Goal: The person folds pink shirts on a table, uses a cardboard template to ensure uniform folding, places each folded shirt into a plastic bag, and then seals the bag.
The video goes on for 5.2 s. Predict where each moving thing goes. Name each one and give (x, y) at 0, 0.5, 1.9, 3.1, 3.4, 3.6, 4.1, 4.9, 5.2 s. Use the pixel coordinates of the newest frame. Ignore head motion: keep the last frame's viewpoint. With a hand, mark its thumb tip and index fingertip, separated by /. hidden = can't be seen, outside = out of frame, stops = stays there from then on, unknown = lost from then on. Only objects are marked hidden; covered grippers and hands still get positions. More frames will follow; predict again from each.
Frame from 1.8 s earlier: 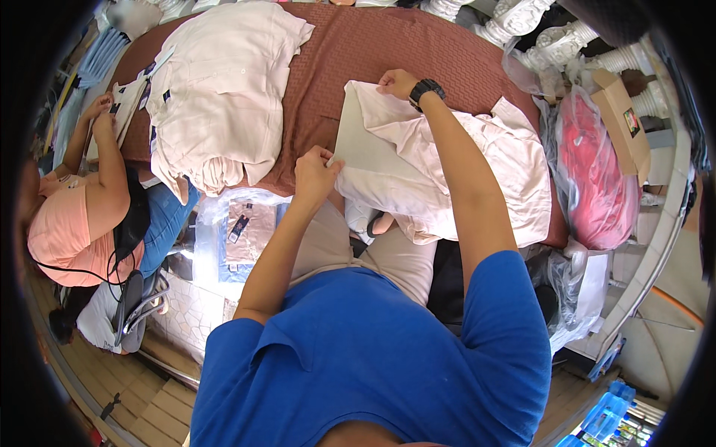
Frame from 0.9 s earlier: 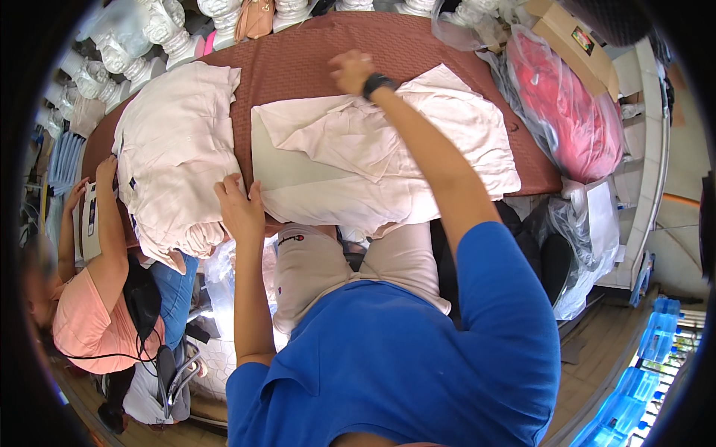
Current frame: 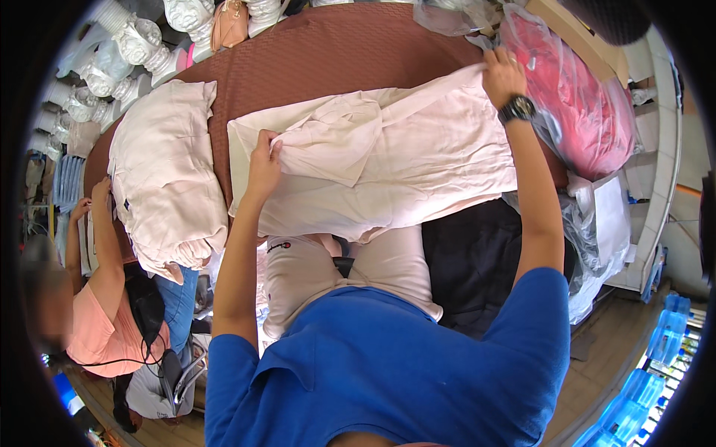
pale pink shirt: (375, 156) (377, 156) (371, 159) (364, 162) (372, 162) (363, 164) (363, 165) stops
left hand: (280, 140)/(277, 136) (298, 144)/(291, 137) (291, 147)/(286, 136) (271, 139)/(269, 134) (274, 135)/(270, 130) (260, 149)/(257, 137) (250, 232)/(258, 214) (304, 234)/(303, 221) (294, 241)/(296, 229)
right hand: (489, 65)/(488, 57) (494, 116)/(496, 107) (351, 96)/(356, 84) (404, 101)/(418, 100) (409, 99)/(421, 93) (410, 120)/(419, 112) (336, 265)/(333, 251) (347, 241)/(353, 217) (352, 261)/(364, 252)

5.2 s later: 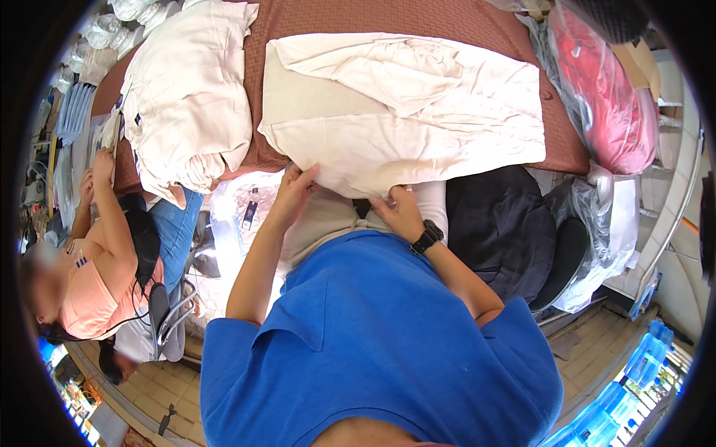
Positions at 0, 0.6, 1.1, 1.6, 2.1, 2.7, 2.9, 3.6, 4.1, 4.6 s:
pale pink shirt: (403, 110) (401, 109) (401, 108) (403, 82) (422, 87) (420, 85) (424, 84) (406, 81) (398, 80) (387, 75)
left hand: (319, 168)/(322, 158) (287, 139)/(292, 125) (277, 114)/(281, 109) (275, 94)/(268, 99) (271, 93)/(267, 100) (268, 94)/(262, 102) (275, 90)/(270, 98) (279, 98)/(269, 95) (280, 100)/(274, 99) (288, 98)/(281, 96)
right hand: (374, 202)/(386, 195) (388, 185)/(381, 176) (412, 187)/(404, 169) (418, 66)/(431, 55) (486, 159)/(508, 157) (556, 115)/(555, 110) (542, 106)/(543, 104) (421, 57)/(436, 36) (380, 34)/(409, 29) outside

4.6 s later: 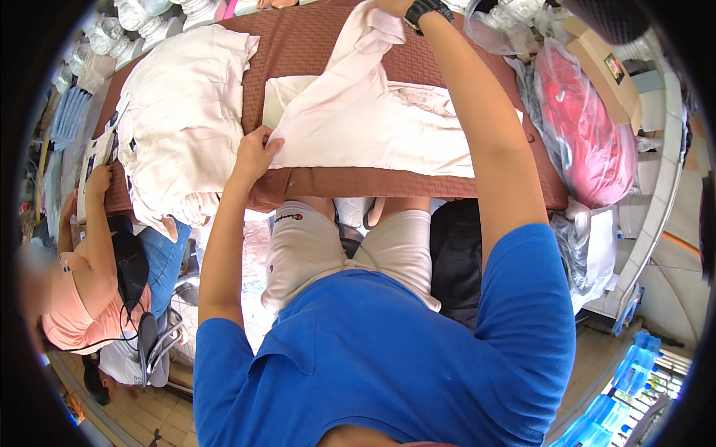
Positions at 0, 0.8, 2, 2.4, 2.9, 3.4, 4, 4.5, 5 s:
pale pink shirt: (378, 123) (393, 127) (398, 130) (408, 130) (408, 128) (406, 130) (410, 127) (402, 124) (384, 121)
left hand: (282, 140)/(274, 137) (337, 99)/(320, 85) (419, 98)/(436, 94) (449, 98)/(451, 96) (425, 105)/(422, 94) (424, 104)/(418, 96) (420, 101)/(421, 92) (424, 134)/(428, 109) (346, 137)/(351, 128)
right hand: (369, 4)/outside (478, 112)/(468, 100) (496, 120)/(495, 116) (501, 124)/(501, 119) (494, 121)/(494, 110) (503, 124)/(500, 110) (460, 126)/(469, 108) (476, 143)/(494, 123) (390, 69)/(400, 46)

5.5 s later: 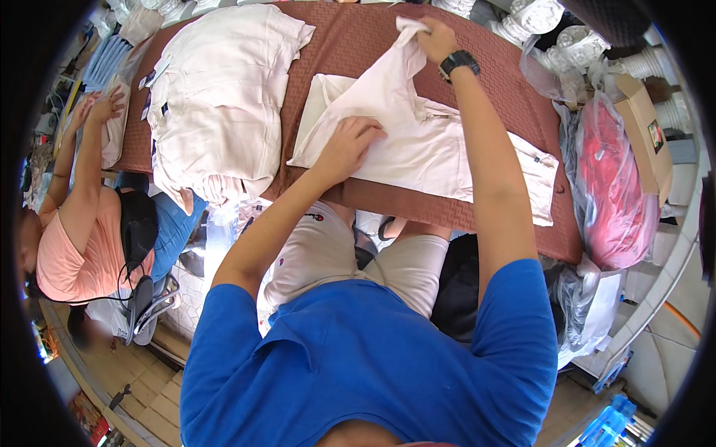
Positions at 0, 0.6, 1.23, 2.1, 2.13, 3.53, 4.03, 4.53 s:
pale pink shirt: (409, 140) (421, 143) (433, 150) (443, 151) (444, 151) (436, 148) (418, 141) (420, 143)
left hand: (373, 142)/(381, 135) (360, 125)/(368, 114) (344, 118)/(354, 104) (431, 147)/(437, 120) (436, 147)/(442, 119) (490, 176)/(495, 153) (476, 152)/(478, 124) (485, 149)/(491, 140)
right hand: (419, 31)/(415, 18) (476, 66)/(456, 45) (469, 158)/(477, 150) (458, 171)/(472, 151) (480, 171)/(498, 156) (549, 173)/(549, 173) (514, 160)/(517, 152) (511, 168)/(517, 165)

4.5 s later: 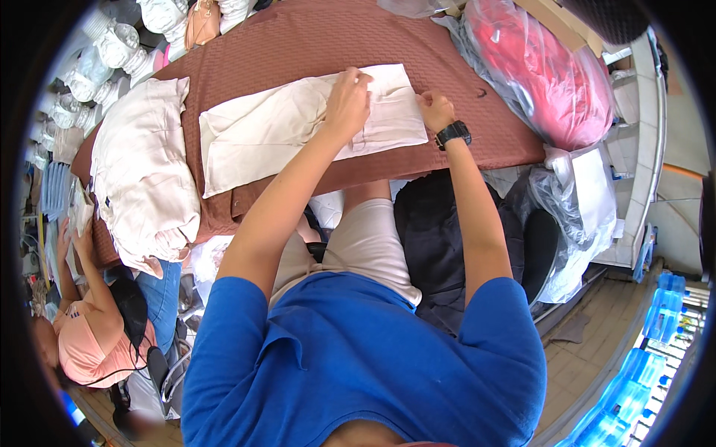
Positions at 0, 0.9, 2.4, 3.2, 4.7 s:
pale pink shirt: (313, 124) (312, 125) (257, 131) (256, 139) (303, 108)
left hand: (369, 95)/(371, 84) (386, 110)/(379, 84) (215, 128)/(217, 120) (230, 181)/(209, 178) (257, 144)/(249, 142)
right hand: (417, 99)/(424, 94) (425, 88)/(422, 98) (306, 108)/(313, 92) (210, 122)/(220, 110) (356, 126)/(363, 118)

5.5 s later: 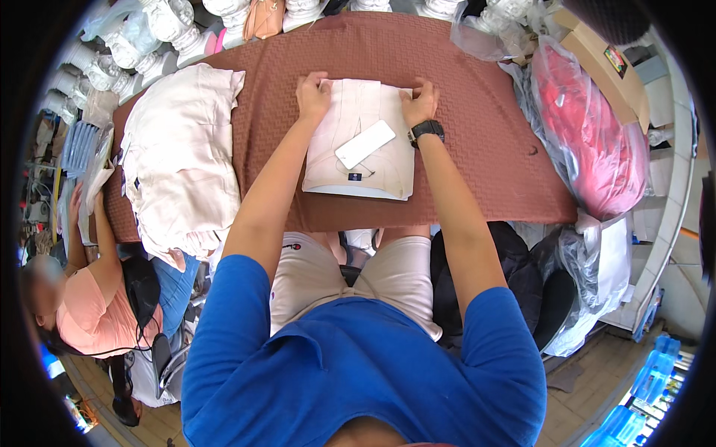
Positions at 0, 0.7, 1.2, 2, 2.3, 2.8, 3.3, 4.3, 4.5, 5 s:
white hang tag: (365, 144) (365, 144) (365, 144) (365, 144) (365, 144) (365, 144) (365, 144) (363, 160) (370, 158) (379, 135)
left hand: (330, 83)/(325, 71) (356, 111)/(359, 86) (320, 191)/(318, 178) (332, 186)/(329, 175) (335, 184)/(332, 179) (333, 189)/(334, 183) (332, 186)/(332, 183) (333, 194)/(333, 187) (336, 198)/(339, 184) (336, 197)/(341, 182)
right hand: (405, 92)/(418, 80) (387, 109)/(389, 90) (399, 199)/(402, 187) (395, 188)/(395, 178) (393, 189)/(392, 185) (362, 124)/(367, 98) (342, 121)/(345, 99) (376, 152)/(374, 127) (387, 169)/(382, 144) (400, 115)/(393, 124)

